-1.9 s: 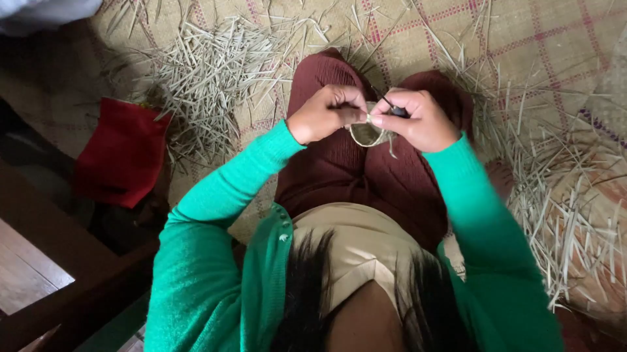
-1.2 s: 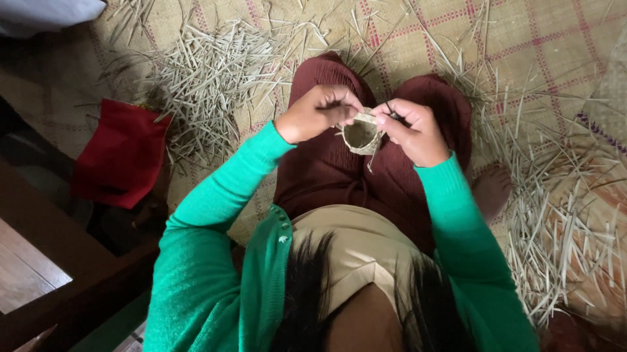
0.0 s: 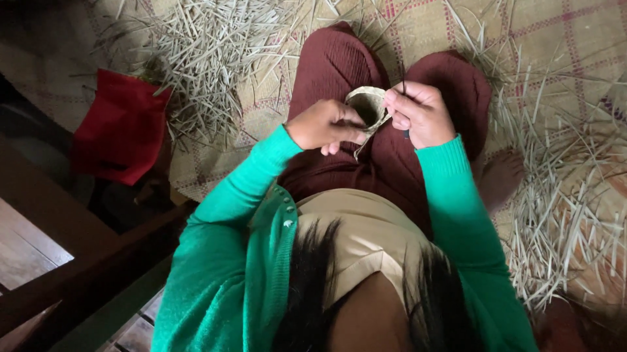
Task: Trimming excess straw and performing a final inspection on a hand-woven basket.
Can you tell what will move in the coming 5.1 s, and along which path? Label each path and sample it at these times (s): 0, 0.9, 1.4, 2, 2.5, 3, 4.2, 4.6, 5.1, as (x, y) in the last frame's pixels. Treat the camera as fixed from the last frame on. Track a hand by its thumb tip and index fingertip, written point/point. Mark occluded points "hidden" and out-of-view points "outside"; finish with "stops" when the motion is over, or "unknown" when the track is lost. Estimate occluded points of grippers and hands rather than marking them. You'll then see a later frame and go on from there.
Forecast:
small woven straw basket with handle: (364, 113) (366, 118) (363, 114) (363, 129) (369, 128) (370, 119) (382, 96) (377, 108) (365, 109)
thin metal tool with black handle: (405, 106) (413, 99) (412, 100) (405, 102) (399, 97) (408, 93) (433, 106) (400, 116) (390, 117)
left hand: (359, 140)/(361, 135) (303, 70)/(284, 59) (361, 90)/(366, 82) (365, 73)/(365, 86) (359, 108)/(366, 93) (371, 115)/(363, 75) (392, 83)/(393, 47) (387, 85)/(378, 56) (375, 111)/(364, 111)
right hand: (391, 95)/(389, 101) (403, 89)/(397, 96) (390, 102)/(392, 94) (385, 106)/(388, 107) (384, 98)/(382, 89) (390, 87)/(388, 79) (408, 109)/(416, 104) (384, 120)/(388, 119) (376, 124)/(379, 127)

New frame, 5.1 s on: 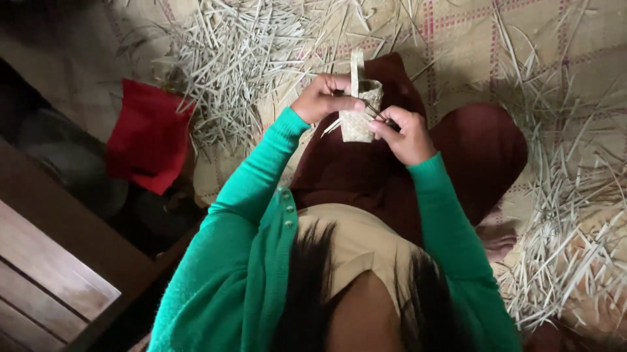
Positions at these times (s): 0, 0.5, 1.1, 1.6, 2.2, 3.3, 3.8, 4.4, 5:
small woven straw basket with handle: (360, 111) (360, 106) (418, 99) (407, 131) (415, 112) (477, 68) (463, 104) (429, 110) (449, 116)
thin metal tool with black handle: (385, 120) (396, 135) hidden hidden hidden (544, 116) (459, 140) (404, 156) (401, 164)
left hand: (366, 114)/(357, 113) (355, 136)/(353, 128) (408, 131)/(410, 83) (386, 107)/(377, 123) (395, 117)/(359, 117) (469, 76)/(413, 111) (445, 99)/(462, 85) (457, 48)/(476, 38) (447, 63)/outside
right hand: (372, 127)/(374, 129) (378, 138)/(384, 136) (439, 109)/(451, 87) (390, 154)/(439, 115) (421, 131)/(432, 127) (518, 103)/(527, 102) (502, 109)/(501, 91) (455, 109)/(417, 109) (441, 116)/(417, 118)

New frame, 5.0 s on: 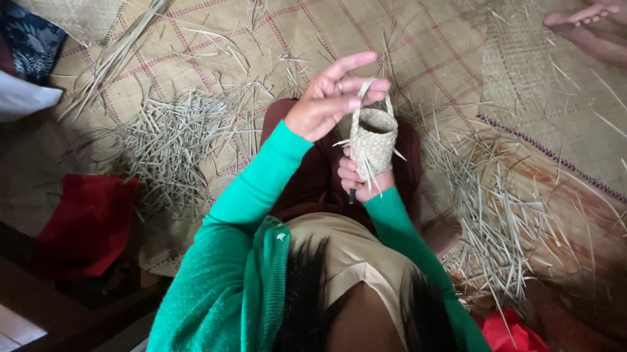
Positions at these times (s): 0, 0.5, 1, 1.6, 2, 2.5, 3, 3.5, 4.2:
small woven straw basket with handle: (373, 142) (357, 142) (317, 168) (310, 177) (312, 177) (310, 174) (324, 143) (335, 141) (318, 151)
thin metal tool with black handle: (353, 190) (346, 178) (341, 168) (333, 180) (333, 179) (334, 178) (360, 167) (351, 170) (339, 174)
left hand: (357, 105)/(370, 56) (352, 132)/(355, 128) (325, 142)/(322, 156) (315, 180)/(317, 168) (320, 174)/(316, 175) (313, 179)/(318, 155) (315, 161)/(310, 159) (329, 165)/(324, 162) (316, 167)/(321, 144)
right hand: (368, 146)/(352, 152) (379, 144)/(347, 157) (328, 179)/(333, 178) (319, 190)/(323, 188) (320, 191)/(326, 190) (322, 184)/(327, 188) (340, 170)/(346, 175) (339, 178)/(346, 178) (325, 177)/(329, 177)

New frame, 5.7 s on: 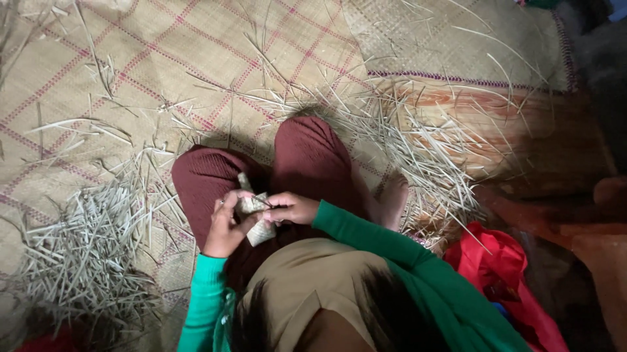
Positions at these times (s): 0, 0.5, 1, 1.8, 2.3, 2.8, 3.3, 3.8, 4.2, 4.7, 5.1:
small woven straw basket with handle: (256, 217) (249, 228) (257, 178) (242, 213) (247, 235) (241, 208) (246, 144) (240, 149) (237, 151) stops
left hand: (261, 220)/(252, 196) (248, 228)/(253, 220) (252, 194)/(256, 161) (234, 212)/(241, 199) (243, 235)/(250, 221) (223, 218)/(228, 196) (243, 164)/(227, 133) (244, 165)/(226, 146) (246, 165)/(220, 147) (246, 165)/(216, 142) (246, 169)/(214, 147)
right hand: (265, 217)/(270, 222) (262, 226)/(264, 230) (295, 165)/(293, 167) (269, 205)/(269, 206) (265, 221)/(268, 225) (260, 190)/(260, 194) (285, 172)/(259, 160) (279, 172)/(252, 163) stops

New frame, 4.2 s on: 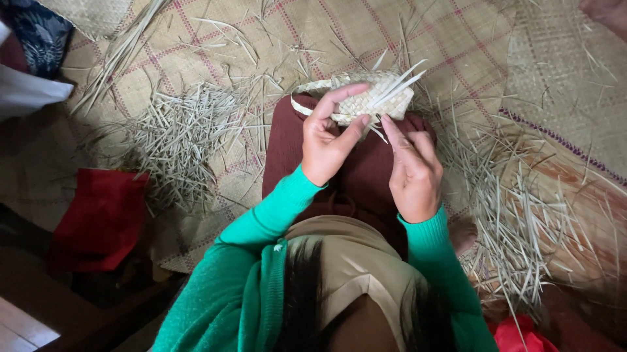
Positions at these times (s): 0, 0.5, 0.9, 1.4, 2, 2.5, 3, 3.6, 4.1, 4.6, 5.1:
small woven straw basket with handle: (376, 99) (378, 99) (377, 98) (372, 97) (367, 105) (367, 103) (366, 102) (361, 103) (348, 112) (338, 117) (337, 120)
thin metal tool with black handle: (381, 120) (379, 121) (382, 120) (377, 120) (373, 127) (369, 122) (368, 120) (366, 129) (354, 129) (345, 139) (346, 139)
left hand: (374, 117)/(365, 87) (375, 116)/(367, 80) (374, 119)/(364, 83) (371, 117)/(356, 84) (359, 124)/(348, 72) (364, 121)/(354, 76) (364, 119)/(361, 84) (353, 108)/(347, 78) (335, 112)/(340, 88) (336, 127)/(332, 115) (335, 109)/(335, 103)
right hand: (399, 141)/(381, 118) (396, 141)/(377, 120) (401, 141)/(382, 119) (395, 143)/(376, 121) (381, 143)/(374, 129) (386, 141)/(370, 125) (385, 136)/(368, 122) (373, 135)/(370, 128) (356, 134)/(358, 130) (346, 145)/(343, 137) (347, 143)/(344, 135)

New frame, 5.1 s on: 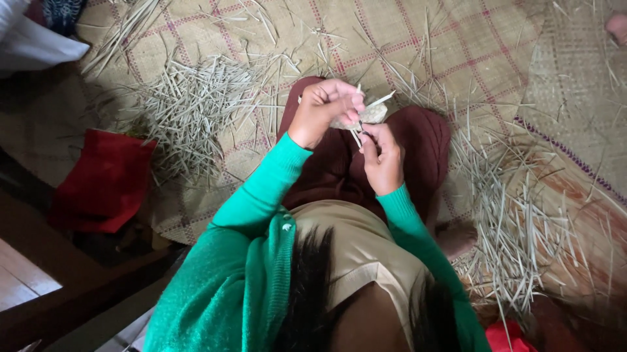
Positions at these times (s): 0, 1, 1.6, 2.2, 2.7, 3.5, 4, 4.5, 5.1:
small woven straw basket with handle: (358, 111) (376, 91) (328, 96) (315, 112) (319, 112) (322, 111) (320, 110) (318, 110) (325, 105)
thin metal tool with black handle: (363, 132) (374, 121) (335, 121) (322, 126) (327, 125) (328, 125) (325, 126) (325, 126) hidden
left hand: (357, 100)/(357, 94) (357, 86)/(358, 82) (310, 97)/(307, 97) (304, 117)/(303, 117) (306, 118)/(308, 113) (307, 117)/(310, 115) (309, 119)/(309, 116) (305, 117)/(305, 116) (312, 115)/(317, 105)
right hand: (363, 136)/(361, 128) (373, 126)/(373, 110) (333, 127)/(329, 115) (324, 133)/(325, 126) (326, 130)/(330, 128) (328, 130)/(331, 130) (327, 131)/(329, 130) (326, 131)/(327, 129) (329, 129)/(331, 124)

